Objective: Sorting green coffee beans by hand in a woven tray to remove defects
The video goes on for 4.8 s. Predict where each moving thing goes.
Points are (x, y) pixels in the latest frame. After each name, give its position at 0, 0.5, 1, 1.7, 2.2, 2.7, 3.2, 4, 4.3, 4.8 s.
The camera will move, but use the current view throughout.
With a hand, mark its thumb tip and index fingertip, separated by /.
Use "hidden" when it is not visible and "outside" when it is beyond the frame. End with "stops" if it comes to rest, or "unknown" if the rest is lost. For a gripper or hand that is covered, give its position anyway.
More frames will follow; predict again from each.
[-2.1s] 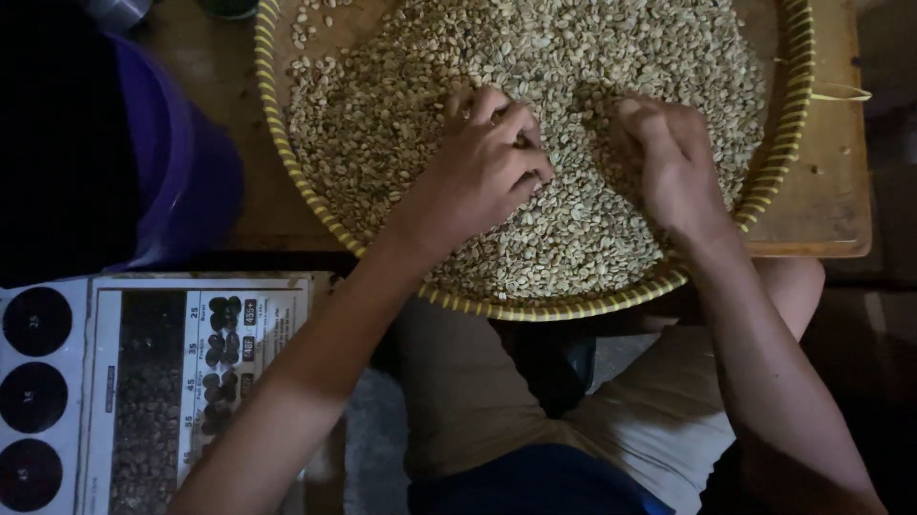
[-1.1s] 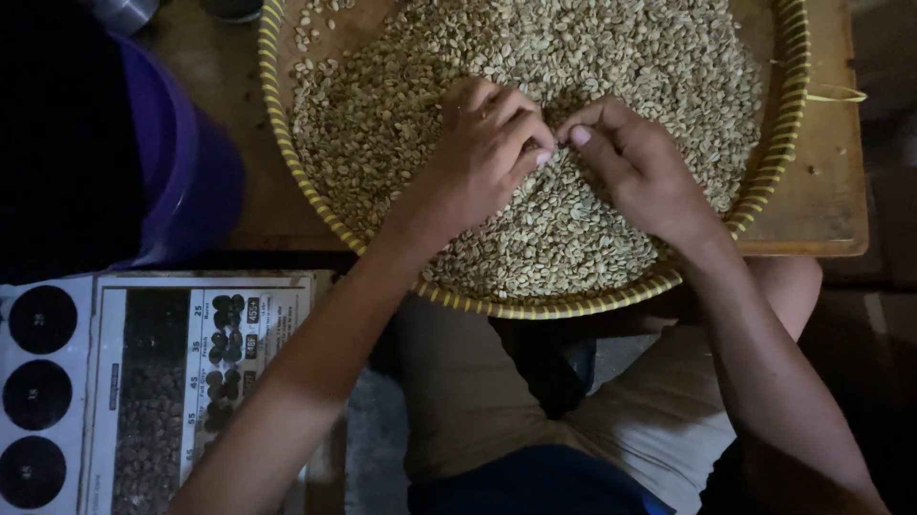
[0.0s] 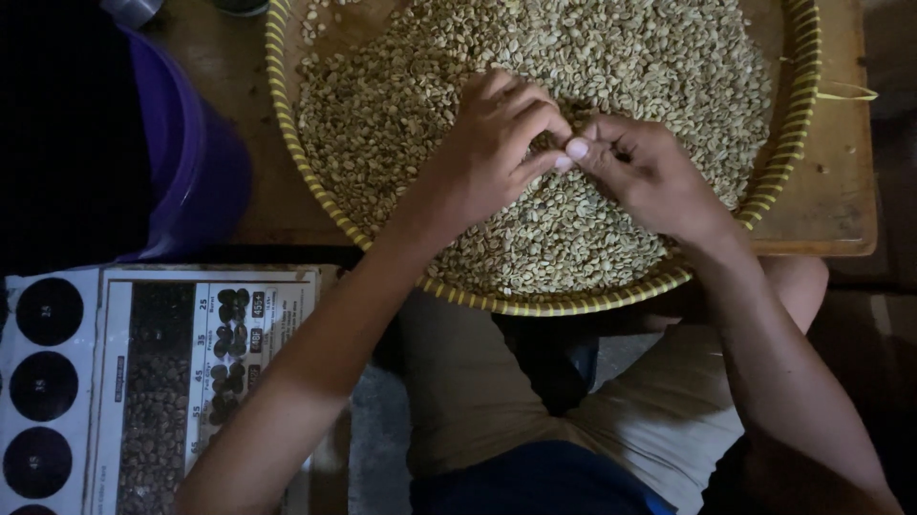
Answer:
left hand: (566, 168)/(555, 137) (546, 188)/(538, 179) (536, 166)/(540, 167) (534, 196)/(527, 189) (543, 187)/(535, 189) (549, 177)/(545, 164) (552, 207)/(548, 198) (558, 235)/(553, 231) (562, 227)/(552, 232) (556, 154)/(556, 150)
right hand: (575, 157)/(572, 168) (577, 162)/(581, 164) (572, 168)/(566, 159) (575, 155)/(574, 142) (576, 158)/(570, 146) (581, 158)/(575, 147) (579, 155)/(573, 144) (577, 154)/(572, 142) (581, 155)/(572, 143) (560, 182)/(569, 161)

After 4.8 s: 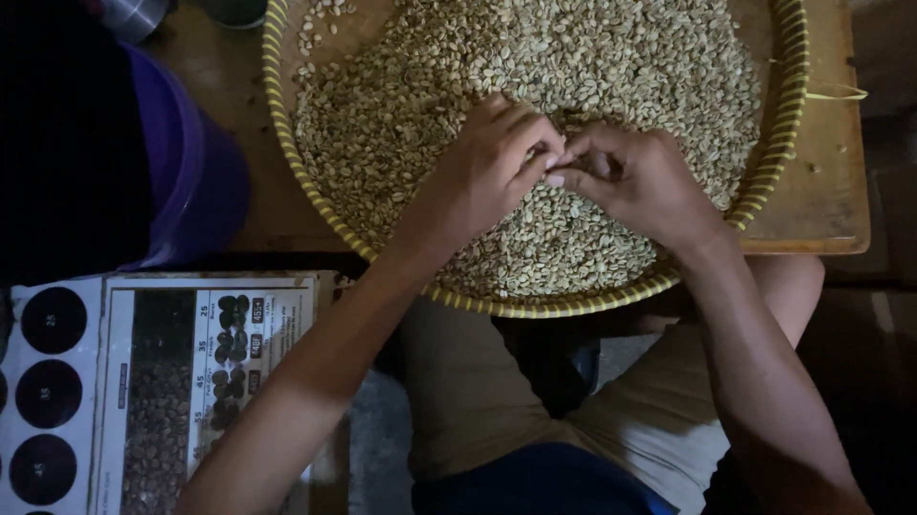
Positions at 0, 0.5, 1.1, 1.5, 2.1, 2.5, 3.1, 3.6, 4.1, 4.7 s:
pile of green coffee beans: (546, 122) (546, 122) (541, 123) (543, 137) (536, 130) (537, 120) (522, 123) stops
left hand: (549, 160)/(548, 156) (546, 157)/(556, 136) (613, 242)/(637, 196) (547, 101)/(543, 53) (669, 190)/(674, 79) (524, 33)/(545, 4) (533, 77)/(533, 39) (461, 64)/(489, 45) (488, 88)/(503, 79) (482, 91)/(507, 88)
right hand: (553, 187)/(562, 167) (569, 187)/(567, 175) (726, 64)/(709, 122) (714, 32)/(735, 71) outside/(759, 70) (755, 23)/(733, 37) outside/(691, 18) (502, 123)/(506, 93) (526, 136)/(508, 125) (536, 103)/(511, 92)

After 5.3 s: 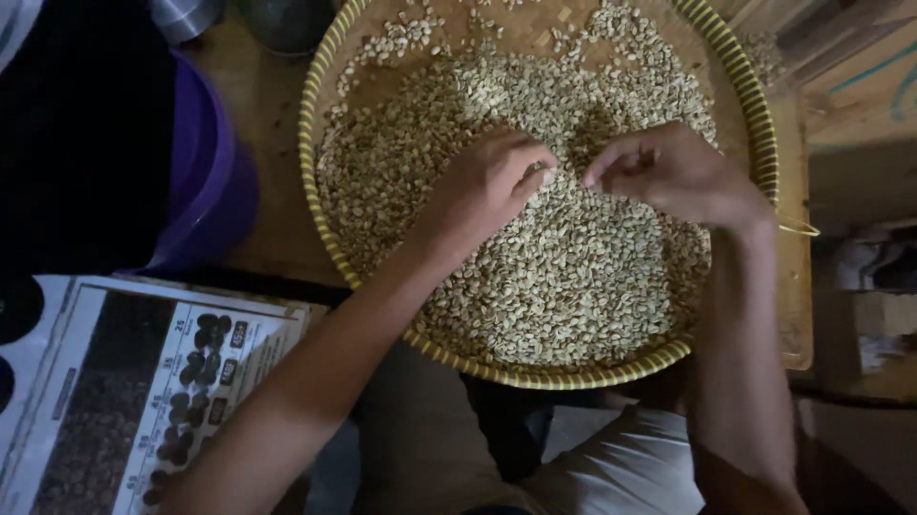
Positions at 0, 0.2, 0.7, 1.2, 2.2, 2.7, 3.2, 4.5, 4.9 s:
left hand: (543, 176)/(549, 163) (561, 196)/(576, 176) (554, 213)/(552, 211) (563, 207)/(564, 208) (567, 221)/(569, 227) (559, 212)/(564, 211) (529, 173)/(543, 174) (546, 182)/(537, 173) (535, 136)/(531, 119)
right hand: (601, 188)/(584, 185) (601, 205)/(589, 198) (599, 232)/(591, 207) (592, 237)/(591, 208) (603, 216)/(588, 210) (641, 184)/(653, 200) (635, 64)/(641, 112) (570, 120)/(551, 125) (556, 138)/(548, 153)

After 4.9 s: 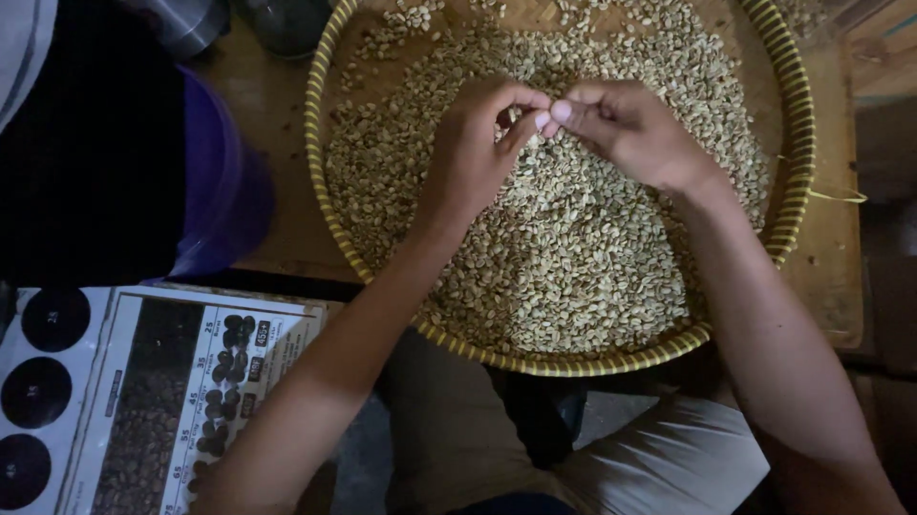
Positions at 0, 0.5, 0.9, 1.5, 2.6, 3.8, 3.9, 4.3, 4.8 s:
left hand: (543, 117)/(536, 101) (553, 125)/(542, 101) (561, 200)/(557, 193) (553, 202)/(556, 193) (562, 155)/(539, 145) (522, 259)/(531, 254) (523, 260)/(529, 256) (526, 241)/(518, 238) (498, 198)/(492, 204)
right hand: (565, 118)/(557, 134) (566, 130)/(561, 123) (625, 74)/(636, 107) (606, 73)/(593, 112) (593, 86)/(617, 151) (556, 129)/(604, 171) (559, 125)/(602, 172) (556, 120)/(600, 167) (542, 137)/(573, 178)

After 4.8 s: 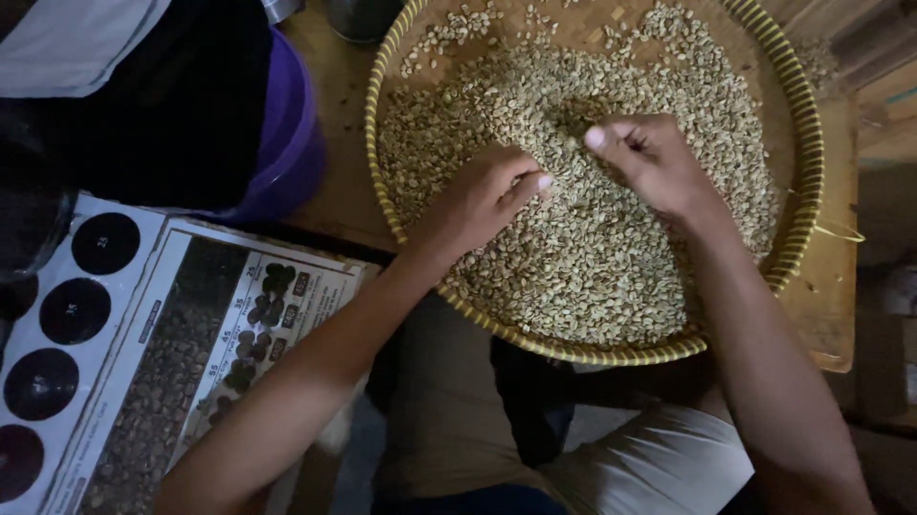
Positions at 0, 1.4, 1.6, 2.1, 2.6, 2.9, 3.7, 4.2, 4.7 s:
left hand: (547, 182)/(537, 189) (538, 155)/(496, 105) (601, 235)/(574, 134) (572, 138)/(615, 89) (591, 124)/(599, 94) (562, 129)/(576, 119) (561, 162)/(581, 153) (555, 185)/(552, 178) (561, 192)/(559, 181)
right hand: (592, 134)/(613, 175) (607, 103)/(629, 146) (663, 75)/(677, 124) (724, 63)/(716, 116) (684, 75)/(655, 83) (668, 78)/(642, 81) (670, 86)/(649, 82) (661, 96)/(643, 89) (652, 100)/(636, 91)

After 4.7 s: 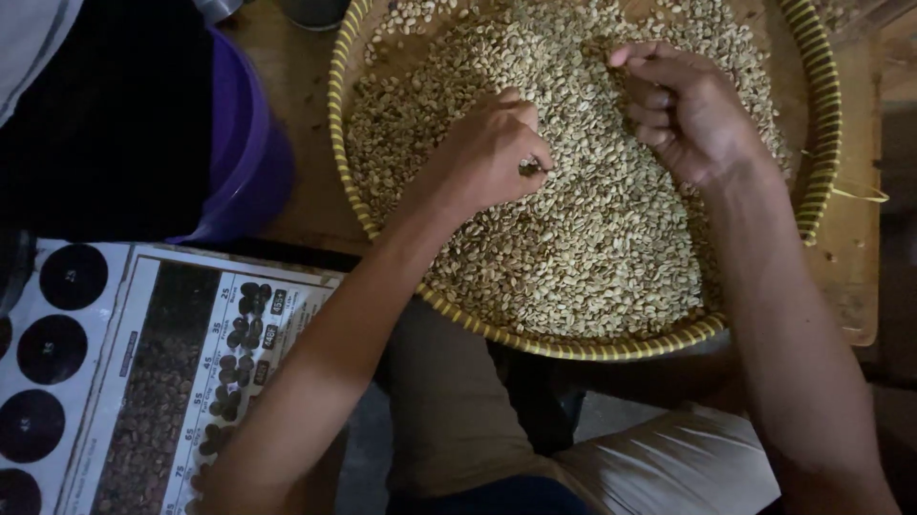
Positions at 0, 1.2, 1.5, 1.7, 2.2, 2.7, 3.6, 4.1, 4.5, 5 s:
left hand: (544, 177)/(541, 165) (555, 141)/(557, 136) (549, 151)/(553, 144) (554, 173)/(551, 175) (556, 185)/(560, 181) (560, 163)/(552, 170) (545, 126)/(538, 127) (562, 163)/(546, 159) (568, 200)/(572, 187) (571, 173)/(569, 170)
right hand: (634, 68)/(614, 60) (609, 97)/(582, 103) (608, 95)/(584, 99) (606, 100)/(586, 105) (606, 95)/(581, 100) (608, 95)/(588, 98) (570, 126)/(561, 134) (622, 68)/(601, 81) (675, 48)/(681, 72) (648, 55)/(664, 85)

